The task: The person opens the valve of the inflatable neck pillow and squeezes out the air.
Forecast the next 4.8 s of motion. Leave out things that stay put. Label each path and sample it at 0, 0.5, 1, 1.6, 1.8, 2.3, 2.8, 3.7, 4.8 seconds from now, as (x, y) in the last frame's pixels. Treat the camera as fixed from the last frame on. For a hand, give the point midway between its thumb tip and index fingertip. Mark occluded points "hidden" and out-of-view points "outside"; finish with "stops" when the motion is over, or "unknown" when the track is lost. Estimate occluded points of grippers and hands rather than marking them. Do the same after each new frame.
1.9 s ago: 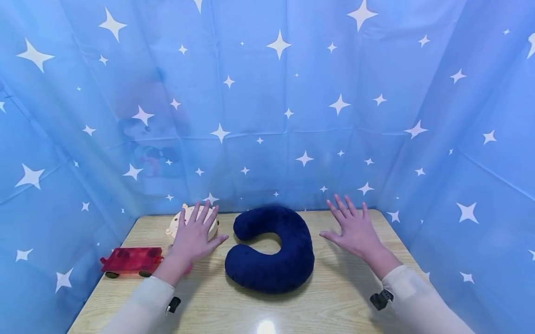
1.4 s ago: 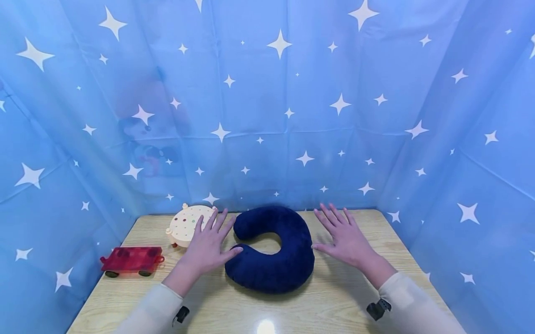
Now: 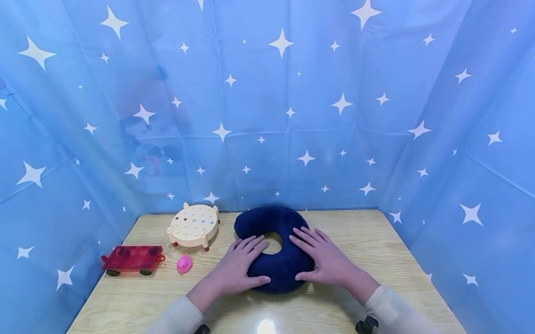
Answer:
navy blue U-shaped neck pillow: (291, 250) (290, 251) (290, 253) (291, 255) (290, 255) (290, 256) (287, 256) (283, 257) (280, 256)
left hand: (276, 260) (279, 271) (277, 268) (275, 268) (281, 271) (279, 271) (278, 268) (276, 264) (282, 261)
right hand: (299, 257) (295, 267) (293, 267) (287, 270) (286, 271) (297, 259) (295, 263) (300, 260) (293, 262)

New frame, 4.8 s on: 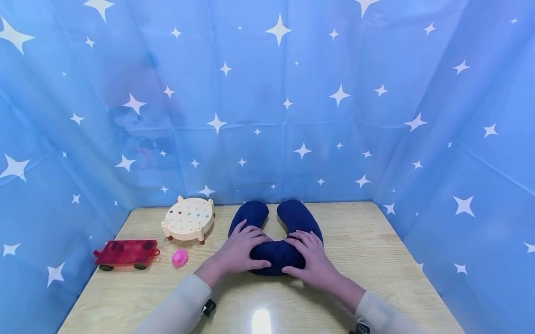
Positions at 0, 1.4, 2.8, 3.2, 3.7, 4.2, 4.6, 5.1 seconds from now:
right hand: (290, 255) (327, 258) (324, 267) (322, 269) (317, 272) (313, 273) (307, 274) (304, 275)

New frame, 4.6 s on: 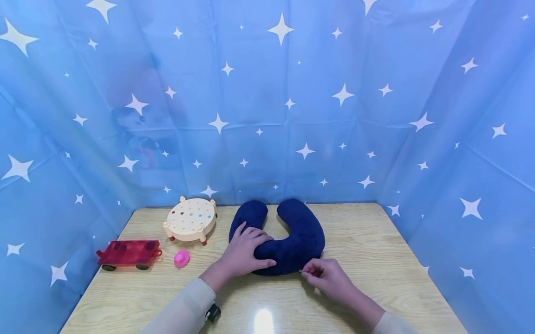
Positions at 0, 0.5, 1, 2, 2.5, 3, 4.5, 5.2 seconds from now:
right hand: (309, 276) (306, 277) (301, 278) (293, 279) (288, 279) (286, 280) (278, 282) (275, 283)

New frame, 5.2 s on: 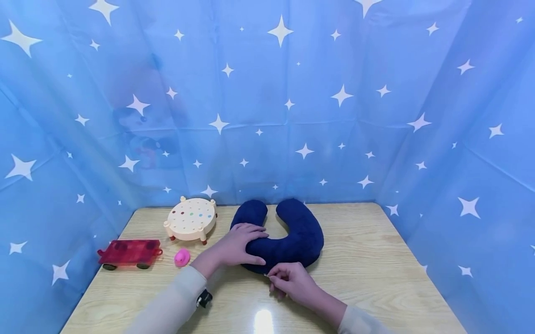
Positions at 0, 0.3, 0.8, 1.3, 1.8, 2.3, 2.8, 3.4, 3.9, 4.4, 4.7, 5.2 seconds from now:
right hand: (275, 281) (275, 281) (273, 280) (270, 279) (267, 279) (264, 280) (260, 280) (258, 278) (256, 276) (254, 277) (252, 276) (249, 274)

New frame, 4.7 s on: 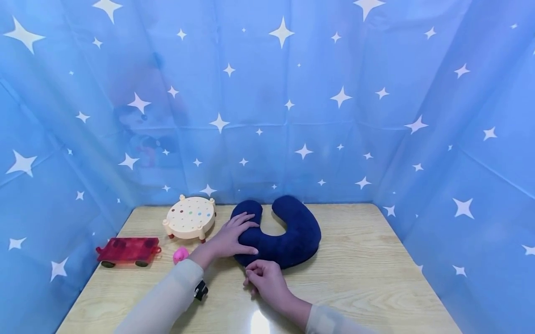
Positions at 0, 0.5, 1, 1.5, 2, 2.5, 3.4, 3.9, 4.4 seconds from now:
right hand: (251, 274) (248, 272) (245, 269) (245, 269) (257, 270) (291, 253) stops

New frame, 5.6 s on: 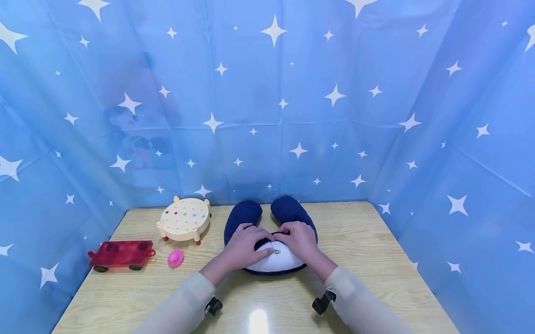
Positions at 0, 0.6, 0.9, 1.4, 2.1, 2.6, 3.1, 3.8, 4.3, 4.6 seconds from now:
right hand: (281, 236) (283, 236) (283, 249) (280, 254) (282, 254) (284, 252) (285, 251) (281, 253) stops

